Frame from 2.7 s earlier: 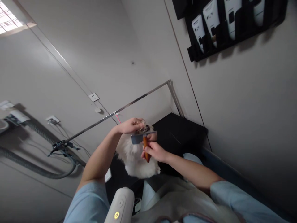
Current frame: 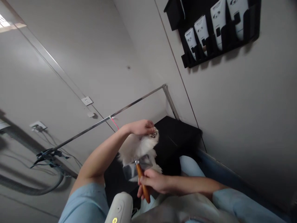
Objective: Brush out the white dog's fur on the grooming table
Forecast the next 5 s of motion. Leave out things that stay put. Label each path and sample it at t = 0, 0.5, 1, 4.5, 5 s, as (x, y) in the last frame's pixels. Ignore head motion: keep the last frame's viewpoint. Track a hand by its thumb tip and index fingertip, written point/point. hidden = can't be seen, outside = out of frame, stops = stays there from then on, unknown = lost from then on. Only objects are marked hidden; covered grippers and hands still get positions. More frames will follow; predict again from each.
slicker brush with orange wooden handle: (140, 172) (149, 159) (151, 146) hidden (197, 147)
fluffy white dog: (138, 151) (135, 157) (137, 153) hidden hidden
right hand: (137, 170)/(140, 174) (147, 163)/(150, 167) (146, 160)/(149, 162) unknown

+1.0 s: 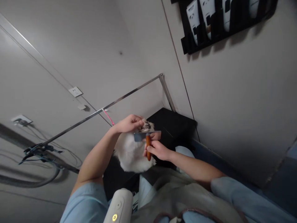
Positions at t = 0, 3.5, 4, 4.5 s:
slicker brush with orange wooden handle: (148, 140) hidden (193, 140) (145, 128)
fluffy white dog: (133, 149) hidden hidden (135, 139)

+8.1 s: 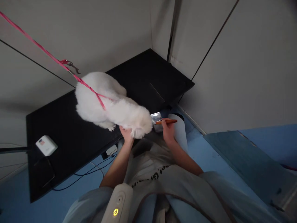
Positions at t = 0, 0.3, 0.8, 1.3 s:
slicker brush with orange wooden handle: (160, 121) (161, 119) (153, 116) (144, 132)
fluffy white dog: (112, 106) (113, 107) (119, 109) (120, 110)
right hand: (158, 122)/(158, 122) (158, 119)/(157, 120) (152, 117)/(152, 116) (151, 124)/(153, 124)

